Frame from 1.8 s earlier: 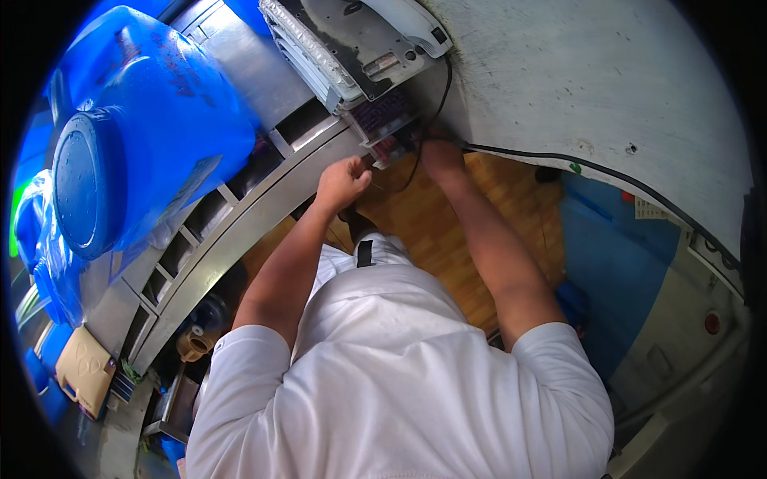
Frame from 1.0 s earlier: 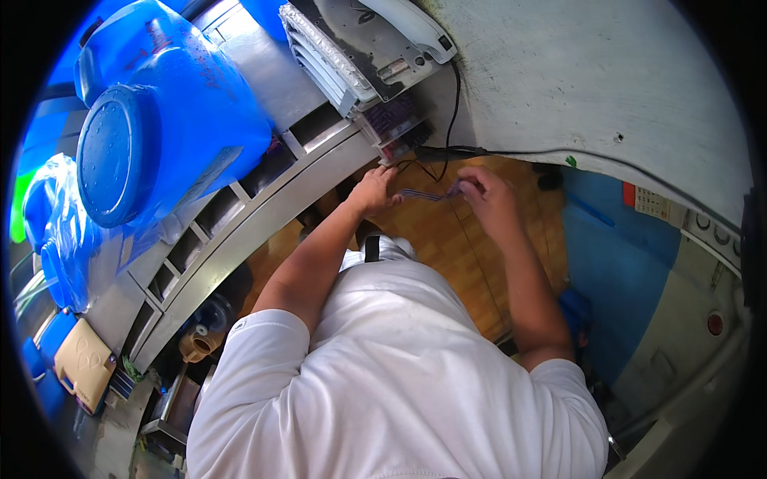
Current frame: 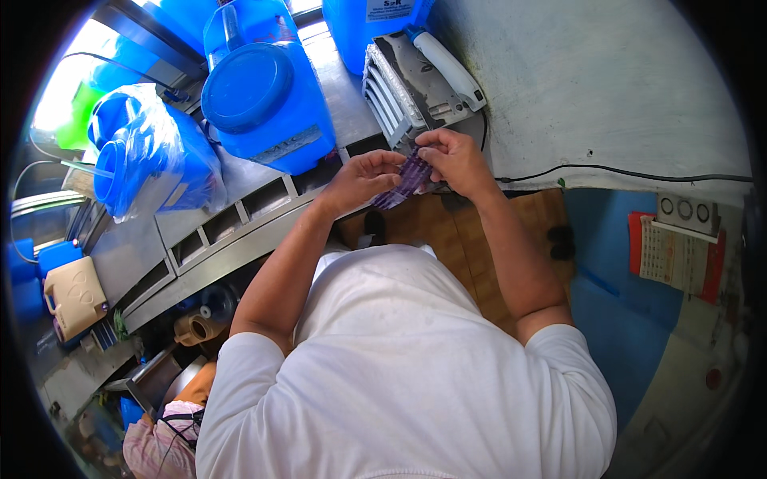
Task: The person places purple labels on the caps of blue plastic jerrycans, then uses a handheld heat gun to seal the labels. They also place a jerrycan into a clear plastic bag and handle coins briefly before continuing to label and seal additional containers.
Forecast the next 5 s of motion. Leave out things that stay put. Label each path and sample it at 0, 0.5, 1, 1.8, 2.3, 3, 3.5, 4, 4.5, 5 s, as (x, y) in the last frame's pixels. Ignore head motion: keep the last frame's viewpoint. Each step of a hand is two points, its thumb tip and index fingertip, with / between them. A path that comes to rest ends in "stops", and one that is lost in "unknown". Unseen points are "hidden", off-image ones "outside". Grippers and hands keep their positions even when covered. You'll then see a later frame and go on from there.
purple plastic seal label: (406, 180) (348, 145) (261, 85) (247, 106) (253, 102) (255, 92) stops
white handheld heat gun with blue nozzle: (449, 68) (449, 68) (449, 68) (449, 68) (449, 68) (449, 68) (449, 68) (446, 67) (425, 48) outside
left hand: (399, 180)/(407, 165) (321, 132)/(324, 112) (214, 75)/(214, 81) (205, 67)/(193, 79) (190, 75)/(167, 99) (217, 79)/(194, 82) (207, 22)/(209, 30) outside stops
right hand: (421, 151)/(419, 145) (370, 139)/(373, 134) (284, 41)/(291, 39) (215, 119)/(212, 70) (211, 139)/(213, 95) (238, 102)/(246, 52) (463, 106)/(476, 76) (465, 104)/(472, 69) (449, 68)/(444, 64) outside

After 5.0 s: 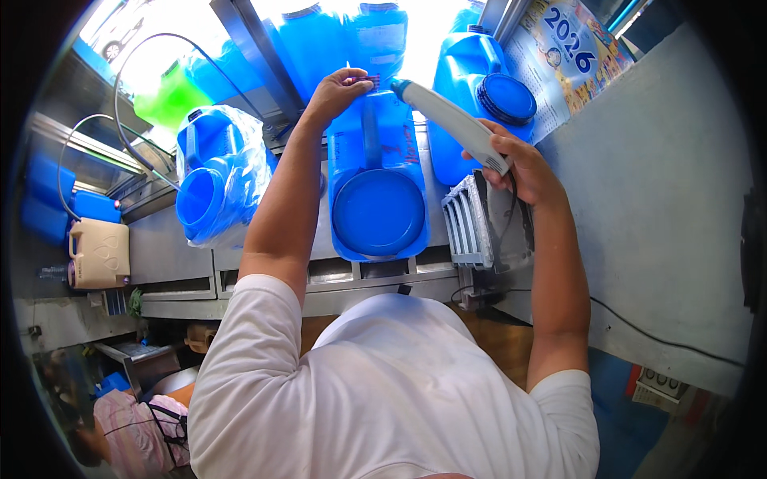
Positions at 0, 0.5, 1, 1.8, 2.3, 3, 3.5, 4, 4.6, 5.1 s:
white handheld heat gun with blue nozzle: (453, 123) (440, 108) (440, 107) (443, 108) (444, 108) (439, 96) (431, 77) (423, 64) (433, 89) (480, 128)
left hand: (372, 83)/(367, 74) (371, 83)/(366, 75) (355, 79)/(364, 74) (350, 86)/(352, 66) (352, 86)/(347, 63) (356, 86)/(353, 64) (360, 86)/(357, 63) (361, 86)/(358, 62) (355, 76)/(361, 65) (356, 75)/(351, 59)
right hand: (493, 139)/(469, 126) (469, 123)/(457, 108) (473, 123)/(458, 108) (476, 122)/(462, 108) (476, 122)/(464, 107) (468, 103)/(465, 89) (458, 79)/(459, 67) (436, 60)/(449, 43) (454, 96)/(456, 76) (512, 162)/(510, 134)

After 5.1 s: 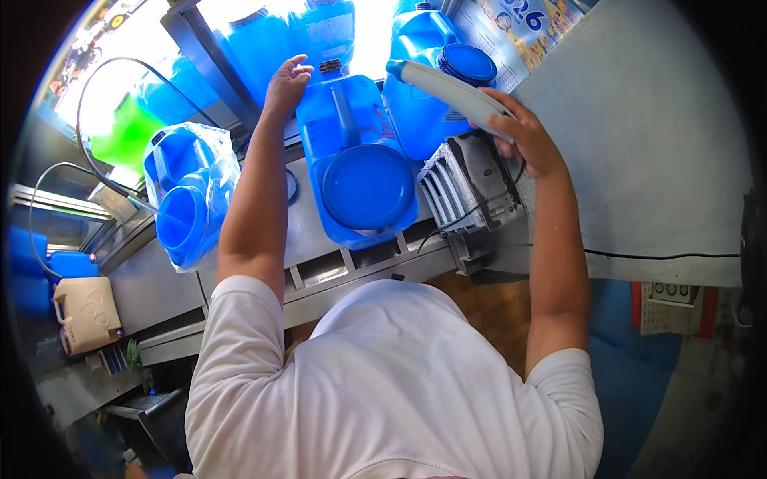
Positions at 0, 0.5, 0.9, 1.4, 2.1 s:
white handheld heat gun with blue nozzle: (453, 92) (492, 191) (499, 209) (495, 209) (488, 207)
left hand: (318, 67)/(308, 53) (365, 160)/(369, 120) (374, 164)/(371, 111) (395, 221)/(380, 133) (390, 222)/(377, 136)
right hand: (490, 118)/(480, 95) (521, 222)/(512, 192) (526, 240)/(516, 207) (523, 241)/(510, 207) (520, 237)/(504, 201)

